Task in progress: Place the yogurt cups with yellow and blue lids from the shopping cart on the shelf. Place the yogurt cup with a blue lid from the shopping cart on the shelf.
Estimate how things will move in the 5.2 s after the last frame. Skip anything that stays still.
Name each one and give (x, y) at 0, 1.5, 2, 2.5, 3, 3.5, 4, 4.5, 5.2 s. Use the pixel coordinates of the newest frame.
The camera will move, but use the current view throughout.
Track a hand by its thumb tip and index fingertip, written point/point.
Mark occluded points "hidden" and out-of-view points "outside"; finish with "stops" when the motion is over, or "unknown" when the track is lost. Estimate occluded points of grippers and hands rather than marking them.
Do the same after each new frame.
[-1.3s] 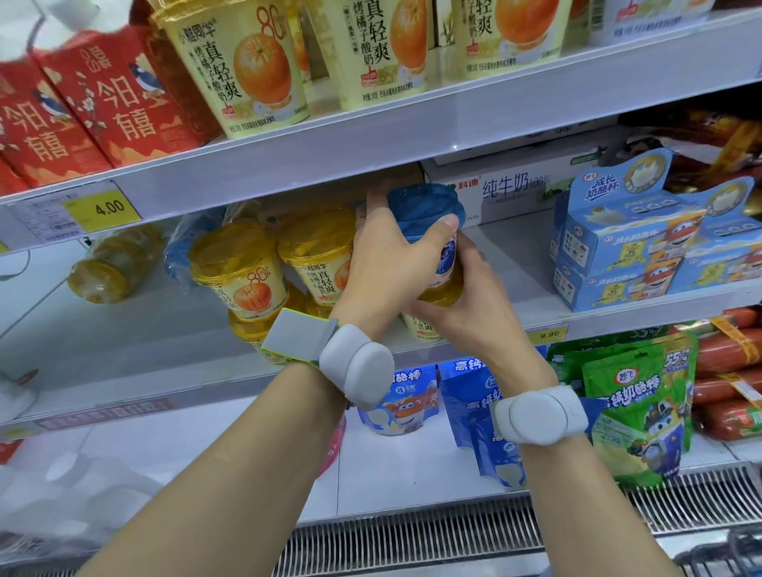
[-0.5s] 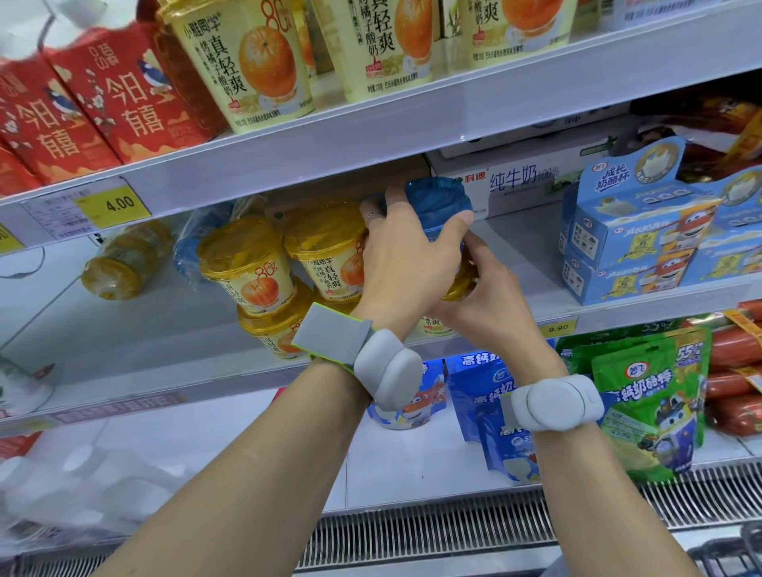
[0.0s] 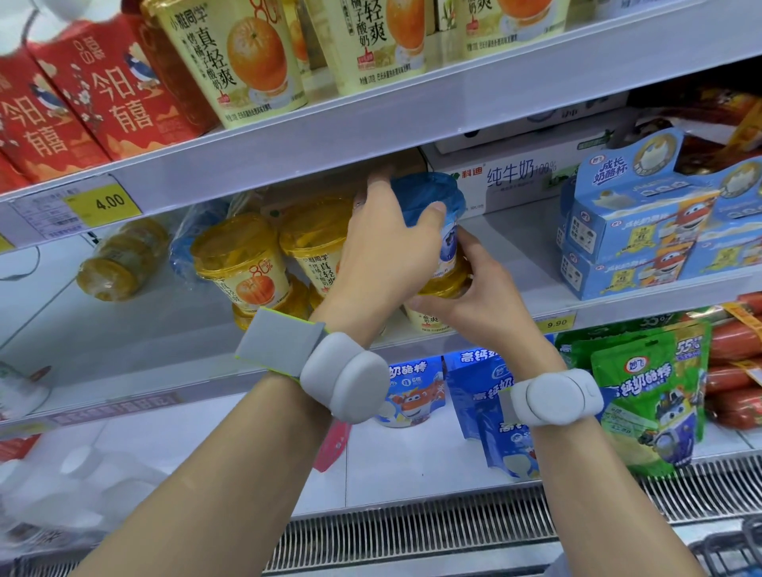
blue-lidded blueberry yogurt cup: (433, 224) (437, 224) (443, 220) (437, 223) (412, 225) stops
left hand: (434, 200)/(400, 176) (429, 204)/(413, 181) (424, 208)/(410, 189) (409, 217)/(403, 179) (573, 346)/(604, 279) outside outside outside outside
right hand: (409, 300)/(438, 227) (407, 297)/(431, 240) (411, 301)/(432, 247) (410, 303)/(434, 251) (650, 287)/(667, 234) outside outside outside outside

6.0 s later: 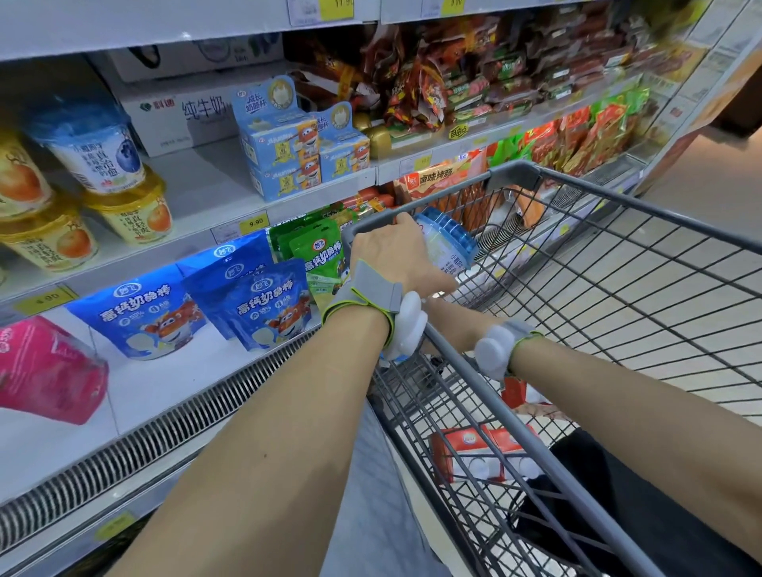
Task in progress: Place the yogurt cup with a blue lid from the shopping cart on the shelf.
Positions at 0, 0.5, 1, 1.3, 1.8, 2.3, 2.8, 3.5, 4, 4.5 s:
blue-lidded blueberry yogurt cup: (443, 245) (444, 248) (444, 239) (444, 238) (391, 160) (67, 102) (76, 167) (121, 173) (135, 168) (133, 158)
blue-lidded blueberry yogurt cup: hidden hidden hidden (448, 302) (481, 158) (194, 125) (188, 163) (202, 167) (208, 167) (210, 169)
left hand: (454, 275)/(405, 233) (452, 276)/(405, 232) (457, 268)/(405, 228) (470, 261)/(408, 221) (418, 145)/(414, 146) outside/(46, 61) outside/(50, 150) (107, 147)/(88, 138) (121, 151)/(102, 139) (133, 149)/(96, 124)

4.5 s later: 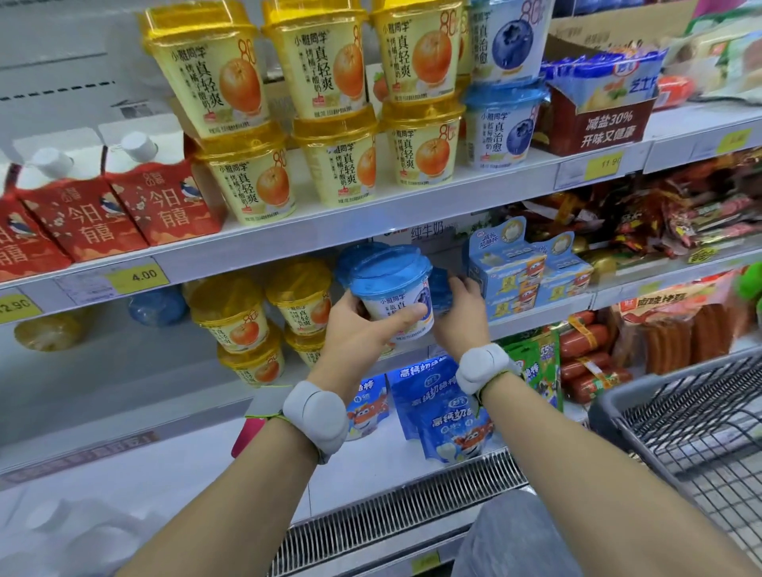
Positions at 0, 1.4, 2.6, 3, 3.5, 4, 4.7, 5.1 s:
blue-lidded blueberry yogurt cup: (394, 292) (435, 255) stops
blue-lidded blueberry yogurt cup: (439, 294) (424, 307) (424, 307) (424, 307) (420, 308) (422, 309) (428, 312) (429, 312)
left hand: (423, 307)/(391, 279) (384, 299)/(379, 261) (385, 296)/(377, 254) stops
right hand: (431, 311)/(446, 280) (412, 266)/(453, 222) (408, 282)/(454, 235) (410, 287)/(458, 238) (403, 303)/(442, 274) (403, 304)/(436, 285) (416, 307)/(447, 282) (418, 308)/(448, 284)

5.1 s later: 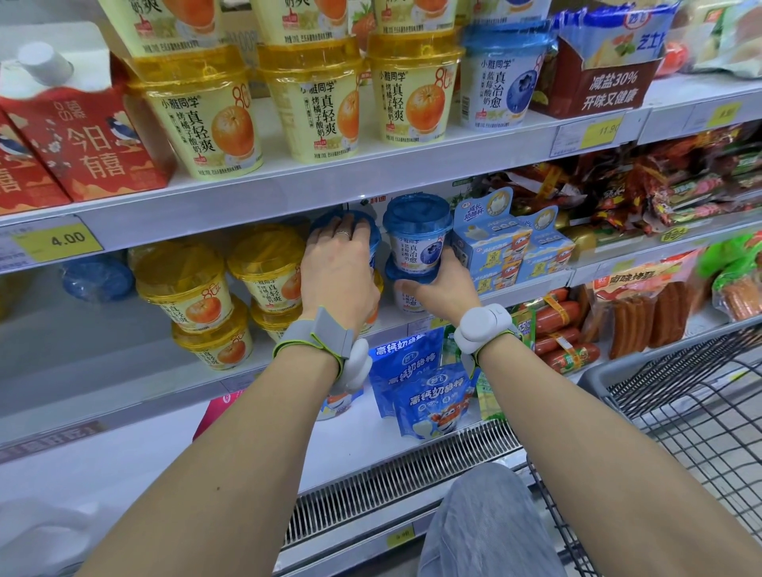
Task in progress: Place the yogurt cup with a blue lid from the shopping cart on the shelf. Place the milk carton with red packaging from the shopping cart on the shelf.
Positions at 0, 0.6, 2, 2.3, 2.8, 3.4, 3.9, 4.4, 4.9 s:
left hand: (363, 271)/(357, 223) (365, 270)/(357, 224) (367, 273)/(359, 222) (391, 286)/(386, 234) outside/(746, 458) (715, 514)/(726, 520) (723, 507)/(724, 516) outside/(715, 503) outside/(718, 519)
right hand: (398, 283)/(429, 259) (396, 265)/(425, 241) (407, 280)/(423, 267) (453, 299)/(474, 304) (724, 361)/(717, 372) outside outside outside/(761, 485) outside

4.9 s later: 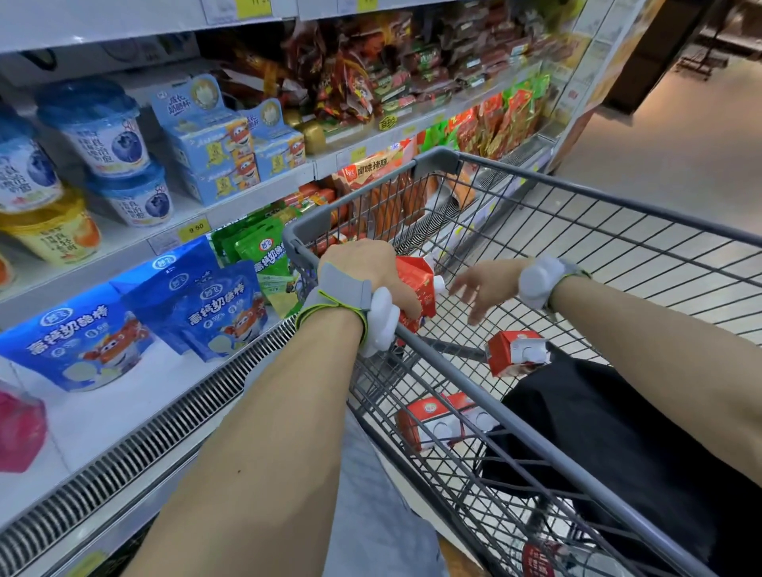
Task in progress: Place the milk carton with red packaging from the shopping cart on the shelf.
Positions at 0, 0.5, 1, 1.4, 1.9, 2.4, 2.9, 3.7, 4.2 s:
red milk carton: (413, 290) (424, 292) (437, 292) (462, 267) (400, 199) hidden outside outside outside
red milk carton: (518, 353) (508, 354) (506, 353) (479, 299) (469, 208) hidden hidden outside outside
left hand: (418, 307)/(379, 289) (419, 310)/(378, 288) (421, 303)/(380, 285) (435, 276)/(385, 253) (362, 194)/(325, 195) outside outside outside outside
right hand: (468, 322)/(450, 294) (502, 345)/(508, 340) (503, 332)/(503, 320) (440, 299)/(469, 286) (401, 198)/(432, 176) (61, 189)/(138, 136) outside outside outside

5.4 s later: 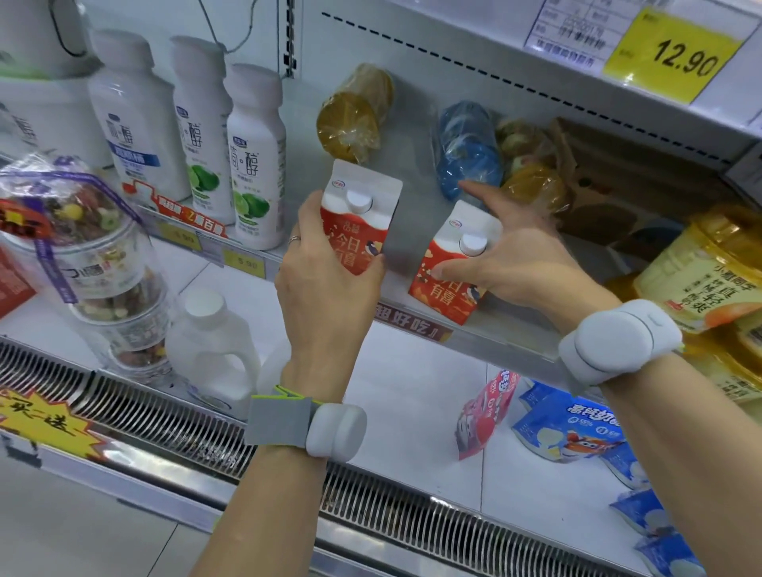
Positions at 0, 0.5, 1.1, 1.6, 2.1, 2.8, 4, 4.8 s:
red milk carton: (456, 263) (437, 254) (420, 245) stops
left hand: (380, 252)/(325, 194) (372, 245)/(314, 192) (354, 242)/(320, 186) (360, 241)/(315, 184) (360, 241)/(317, 184) (359, 240)/(318, 183) (362, 238)/(319, 182) (373, 249)/(320, 181)
right hand: (430, 268)/(459, 179) (415, 257)/(475, 165) (401, 264)/(426, 221) (397, 260)/(422, 220) (397, 261)/(424, 219) (397, 261)/(426, 216) (398, 263)/(427, 217) (394, 259)/(423, 210)

